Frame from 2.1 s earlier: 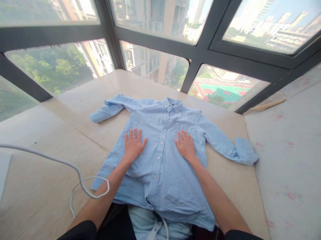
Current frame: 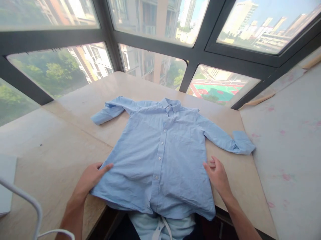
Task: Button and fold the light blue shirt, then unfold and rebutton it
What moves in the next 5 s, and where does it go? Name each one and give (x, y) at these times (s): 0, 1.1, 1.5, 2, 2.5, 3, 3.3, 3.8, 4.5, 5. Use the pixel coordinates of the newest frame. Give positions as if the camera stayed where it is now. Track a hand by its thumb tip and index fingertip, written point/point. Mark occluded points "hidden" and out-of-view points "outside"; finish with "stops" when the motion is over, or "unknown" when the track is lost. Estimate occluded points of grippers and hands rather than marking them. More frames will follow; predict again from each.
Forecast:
light blue button-up shirt: (160, 153) (161, 151) (162, 150) (163, 149) (163, 148) (163, 147) stops
left hand: (114, 164)/(109, 172) (163, 123)/(164, 123) (165, 122)/(164, 124) (165, 123)/(165, 124) (166, 122)/(166, 124) (164, 123)/(166, 126) (165, 122)/(167, 124) (166, 121)/(166, 122) (169, 118)/(165, 119) (168, 118)/(164, 119)
right hand: (204, 162)/(210, 155) (171, 124)/(165, 120) (168, 122)/(167, 124) (169, 121)/(167, 123) (170, 123)/(166, 123) (171, 122)/(168, 124) (170, 120)/(167, 122) stops

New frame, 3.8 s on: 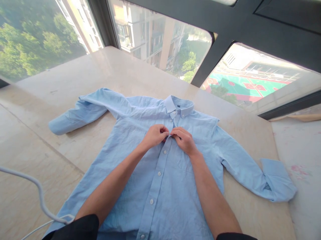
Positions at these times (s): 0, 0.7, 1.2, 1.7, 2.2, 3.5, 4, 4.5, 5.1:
left hand: (168, 134)/(169, 135) (174, 132)/(167, 131) (171, 131)/(166, 130) (167, 131)/(166, 129) (170, 134)/(165, 131) (168, 135)/(161, 131) (169, 136)/(161, 133) (171, 140)/(170, 131) (168, 137)/(170, 128)
right hand: (174, 133)/(169, 136) (175, 133)/(170, 136) (173, 134)/(169, 134) (172, 134)/(171, 123) (173, 135)/(167, 134) (171, 137)/(166, 139) (169, 137)/(166, 134) (171, 136)/(166, 132) (171, 135)/(168, 130)

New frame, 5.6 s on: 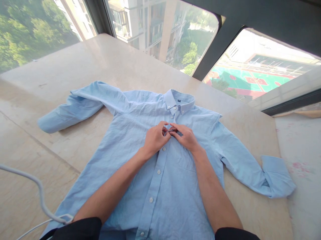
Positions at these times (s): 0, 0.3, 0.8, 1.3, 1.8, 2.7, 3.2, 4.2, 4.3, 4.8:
left hand: (167, 133)/(169, 125) (167, 134)/(168, 126) (167, 134)/(168, 128) (166, 136)/(167, 135) (167, 133)/(164, 133) (169, 133)/(161, 133) (168, 133)/(166, 129) (164, 133)/(165, 127) (165, 133)/(166, 127) (171, 135)/(167, 123)
right hand: (171, 132)/(168, 124) (172, 133)/(168, 123) (173, 133)/(169, 125) (173, 132)/(168, 126) (174, 129)/(176, 128) (169, 134)/(171, 136) (169, 134)/(170, 135) (168, 133)/(170, 135) (171, 131)/(172, 134) (188, 121)/(187, 122)

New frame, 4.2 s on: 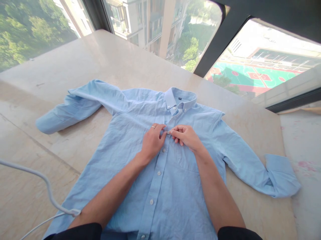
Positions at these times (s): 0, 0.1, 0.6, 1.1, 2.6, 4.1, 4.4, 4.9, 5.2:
light blue button-up shirt: (160, 167) (160, 168) (160, 166) (160, 170) (155, 178) (154, 178) (151, 198) (153, 196) (155, 184)
left hand: (164, 132)/(165, 127) (165, 133)/(167, 126) (171, 134)/(167, 122) (173, 134)/(168, 120) (155, 161)/(148, 144) (88, 174)/(91, 162) (79, 191)/(81, 177) (139, 159)/(140, 146) (160, 137)/(165, 132)
right hand: (168, 133)/(170, 135) (171, 130)/(172, 133) (189, 120)/(188, 120) (195, 114)/(190, 122) (183, 147)/(182, 137) unknown

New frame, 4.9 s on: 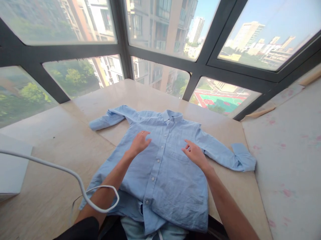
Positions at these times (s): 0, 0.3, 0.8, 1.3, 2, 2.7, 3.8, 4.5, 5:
light blue button-up shirt: (157, 165) (159, 161) (160, 156) (161, 153) (162, 151) stops
left hand: (150, 138)/(150, 133) (162, 131)/(165, 128) (168, 127)/(169, 127) stops
right hand: (183, 148)/(183, 140) (171, 131)/(166, 127) (174, 127)/(170, 128) (173, 126)/(170, 127) (172, 127)/(169, 127) (171, 127)/(168, 127) (173, 126)/(170, 127) (171, 126)/(168, 128) (171, 127)/(167, 126)

